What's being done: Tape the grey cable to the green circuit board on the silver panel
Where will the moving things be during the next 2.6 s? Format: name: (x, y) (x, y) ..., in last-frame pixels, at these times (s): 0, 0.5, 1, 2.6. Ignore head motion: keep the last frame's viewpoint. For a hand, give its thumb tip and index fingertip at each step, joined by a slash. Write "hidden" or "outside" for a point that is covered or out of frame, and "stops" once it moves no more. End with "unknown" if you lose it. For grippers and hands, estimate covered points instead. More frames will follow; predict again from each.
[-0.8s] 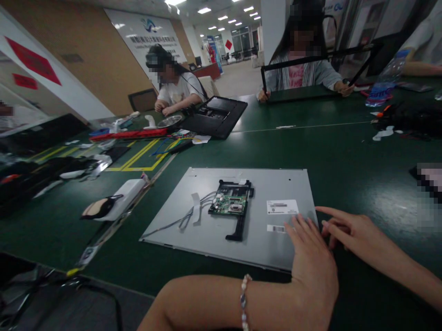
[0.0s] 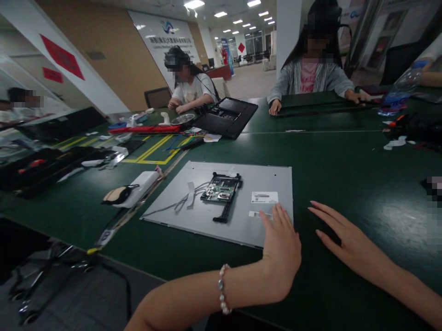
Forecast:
green circuit board in black bracket: (221, 189) (221, 189) (214, 182) (204, 173)
left hand: (293, 237)/(289, 214) (253, 214)/(251, 205) (222, 191)/(215, 178) (184, 153)/(187, 154)
right hand: (319, 234)/(308, 209) (273, 251)/(259, 222) (267, 252)/(255, 222) unknown

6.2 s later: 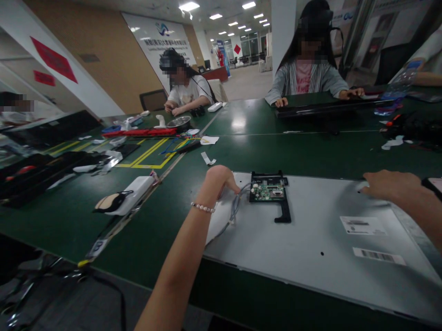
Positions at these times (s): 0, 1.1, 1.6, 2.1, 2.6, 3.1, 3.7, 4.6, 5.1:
silver metal panel: (314, 230) (329, 233) (335, 233) (337, 234) stops
green circuit board in black bracket: (268, 190) (268, 190) (268, 190) (268, 190) (268, 190) (268, 190) (288, 194) (319, 215) (319, 216)
grey cable: (234, 209) (234, 209) (234, 209) (254, 206) (256, 207) (255, 208) (254, 209) (272, 228) (272, 228)
left hand: (240, 193)/(230, 190) (242, 198)/(228, 196) (250, 199)/(233, 197) (255, 198)/(237, 198) stops

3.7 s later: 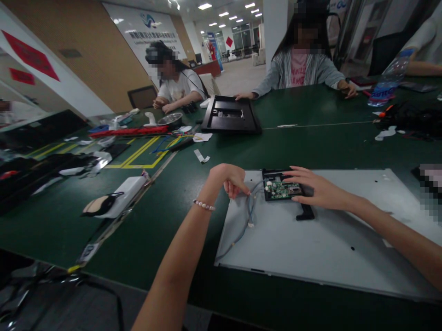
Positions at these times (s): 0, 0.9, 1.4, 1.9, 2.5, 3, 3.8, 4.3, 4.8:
green circuit board in black bracket: (283, 188) (315, 213) (319, 211) (319, 210) (319, 210) (318, 210) (318, 212) (318, 212) (324, 214)
grey cable: (249, 205) (268, 223) stops
long white tape strip: (199, 155) (199, 155) (199, 155) (199, 155) (199, 155) (199, 155) (199, 155) (197, 154) (208, 170)
left hand: (253, 198)/(235, 197) (253, 198)/(236, 197) (253, 196)/(235, 196) (253, 193)/(234, 196) (253, 193)/(235, 196) (253, 193)/(235, 196) (247, 191)/(234, 194) (213, 162)/(210, 154) (227, 183)/(221, 173)
right hand: (295, 200)/(283, 182) (333, 226)/(319, 205) (332, 226)/(319, 205) (332, 226)/(320, 206) (337, 214)/(323, 203) (326, 207)/(322, 207) (326, 207)/(323, 206) (329, 202)/(324, 206) (330, 203)/(324, 207)

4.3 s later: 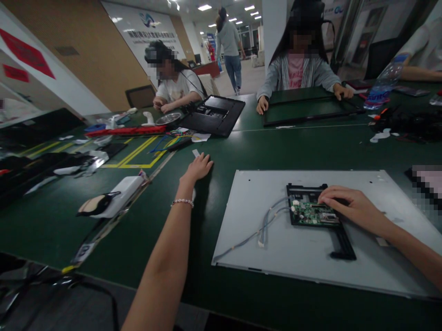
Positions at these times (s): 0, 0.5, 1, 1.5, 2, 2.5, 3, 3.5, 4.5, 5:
long white tape strip: (196, 154) (207, 170) (214, 182) (252, 171) (263, 177) (260, 176) (267, 174) stops
short white tape piece: hidden hidden hidden hidden (262, 188) (265, 188) (268, 185) (285, 184) (322, 181) (321, 182)
left hand: (212, 162)/(209, 154) (225, 184)/(220, 174) (215, 194)/(221, 189) (244, 180)/(249, 175) (254, 187)/(258, 178) (259, 192)/(263, 189) (258, 192)/(270, 191) (274, 185)/(273, 189) (316, 185)/(316, 187) (313, 185)/(316, 187)
right hand: (326, 202)/(320, 206) (326, 203)/(320, 208) (327, 204)/(321, 208) (326, 204)/(321, 208) (327, 203)/(320, 207) (328, 202)/(321, 205) (336, 192)/(325, 192) (334, 194)/(324, 193) (330, 194)/(324, 180) (330, 195)/(323, 182)

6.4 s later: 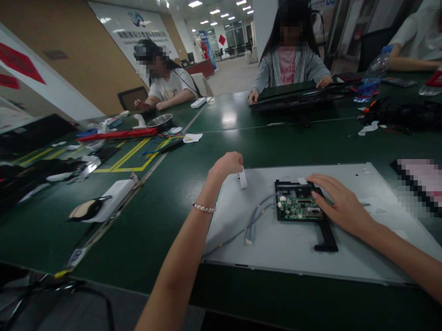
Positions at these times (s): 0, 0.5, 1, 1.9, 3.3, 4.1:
long white tape strip: (242, 178) (259, 188) (258, 217) (259, 221) stops
left hand: (238, 172)/(242, 166) (243, 174)/(250, 178) (252, 203)/(254, 206) (251, 208)/(254, 211) (259, 222)/(255, 212) (261, 221)/(254, 212)
right hand: (316, 195)/(306, 181) (312, 206)/(300, 188) (281, 253)/(265, 227) (271, 266)/(262, 238) (279, 272)/(264, 246) (275, 281)/(262, 248)

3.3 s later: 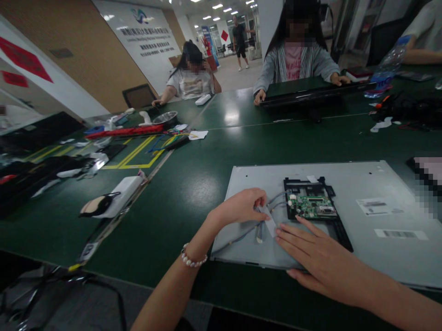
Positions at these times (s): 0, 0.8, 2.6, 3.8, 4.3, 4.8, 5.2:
silver metal panel: (325, 217) (325, 217) (292, 214) (228, 207) (220, 204) (201, 197) (199, 197)
long white tape strip: (269, 221) (269, 219) hidden (126, 196) stops
left hand: (269, 219)/(263, 209) (270, 218)/(263, 209) (264, 190)/(252, 176) (298, 229)/(289, 200) (295, 243)/(279, 197) (263, 228)/(256, 190) (257, 229)/(253, 190)
right hand: (290, 270)/(274, 243) (286, 278)/(272, 245) (363, 197)/(366, 188) (325, 270)/(301, 231) (307, 269)/(288, 224) (269, 258)/(253, 224) (254, 255)/(243, 221)

